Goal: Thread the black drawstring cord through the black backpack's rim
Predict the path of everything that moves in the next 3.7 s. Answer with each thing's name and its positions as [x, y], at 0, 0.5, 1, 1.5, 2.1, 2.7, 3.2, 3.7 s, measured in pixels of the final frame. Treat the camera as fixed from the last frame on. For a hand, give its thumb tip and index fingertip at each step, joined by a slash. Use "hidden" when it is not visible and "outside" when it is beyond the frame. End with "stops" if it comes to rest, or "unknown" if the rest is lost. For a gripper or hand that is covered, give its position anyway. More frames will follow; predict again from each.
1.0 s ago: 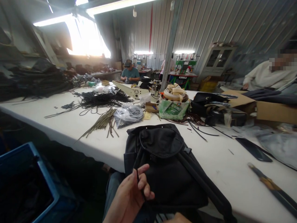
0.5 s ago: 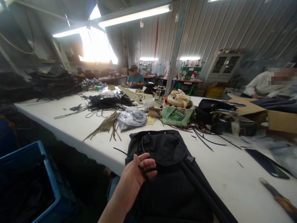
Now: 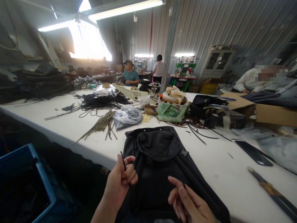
black drawstring cord: [124, 163] [142, 179] [141, 169] [139, 169] [159, 176] [165, 176] stops
left hand: [124, 153]/[135, 160] [135, 166]/[146, 166] [141, 164]/[149, 166] [143, 168]/[146, 178] [161, 181]/[161, 193] [166, 179]/[170, 189] [169, 180]/[174, 189] [169, 181]/[173, 192]
right hand: [181, 184]/[170, 173] [146, 191]/[148, 202] [146, 199]/[142, 200] unknown

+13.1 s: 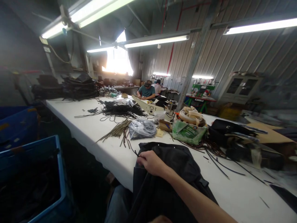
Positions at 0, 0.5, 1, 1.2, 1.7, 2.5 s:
black drawstring cord: [136, 155] [130, 169] [171, 190] [174, 191] [182, 193] [224, 161]
right hand: [139, 161]/[140, 167] outside [175, 174]/[165, 175] [179, 173]/[166, 173] [186, 173]/[173, 173] [205, 113]/[201, 122]

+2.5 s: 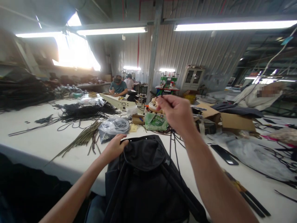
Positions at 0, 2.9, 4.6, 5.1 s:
black backpack: [145, 181] [144, 168] [144, 150] [144, 156]
black drawstring cord: [173, 142] [143, 137] [146, 137] [141, 125]
left hand: [127, 141]/[128, 138] [146, 130]/[143, 131] unknown
right hand: [155, 102]/[155, 111] [150, 137]/[149, 137] [151, 139]/[149, 138] [147, 141]/[149, 141]

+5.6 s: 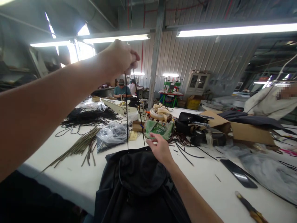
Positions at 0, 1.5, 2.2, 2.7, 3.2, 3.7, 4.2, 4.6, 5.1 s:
black backpack: [138, 189] [138, 189] [138, 189] [138, 189] [111, 217] outside outside outside outside
black drawstring cord: [132, 108] [143, 114] [143, 143] [140, 141] [135, 142] outside [149, 220] outside [168, 212]
left hand: [135, 58]/[139, 62] [148, 103]/[155, 114] [157, 79]/[152, 99] [105, 133]/[111, 141] [80, 158]/[85, 160] [90, 198]/[106, 217] [96, 212]/[101, 209] outside outside
right hand: [147, 141]/[149, 135] [145, 117]/[144, 133] [143, 99]/[141, 110] [140, 138]/[140, 142] [136, 147]/[136, 145] outside outside/[164, 221] outside/[165, 222] [184, 220]/[180, 212]

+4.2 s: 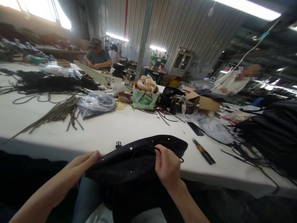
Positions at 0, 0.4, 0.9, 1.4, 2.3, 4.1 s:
black backpack: [138, 173] [146, 172] [159, 166] [155, 165] [154, 163] [156, 173]
black drawstring cord: [144, 149] [146, 152] [157, 144] [155, 144] [159, 133] [206, 82]
left hand: [98, 153]/[101, 155] [99, 168]/[100, 170] [111, 164]/[112, 158] [113, 159]/[100, 167] [109, 153]/[101, 163] [114, 143]/[103, 138]
right hand: [158, 150]/[155, 148] [158, 151]/[155, 149] [167, 146]/[165, 143] [163, 147]/[161, 145] [163, 136]/[161, 135] [213, 11]/[197, 38]

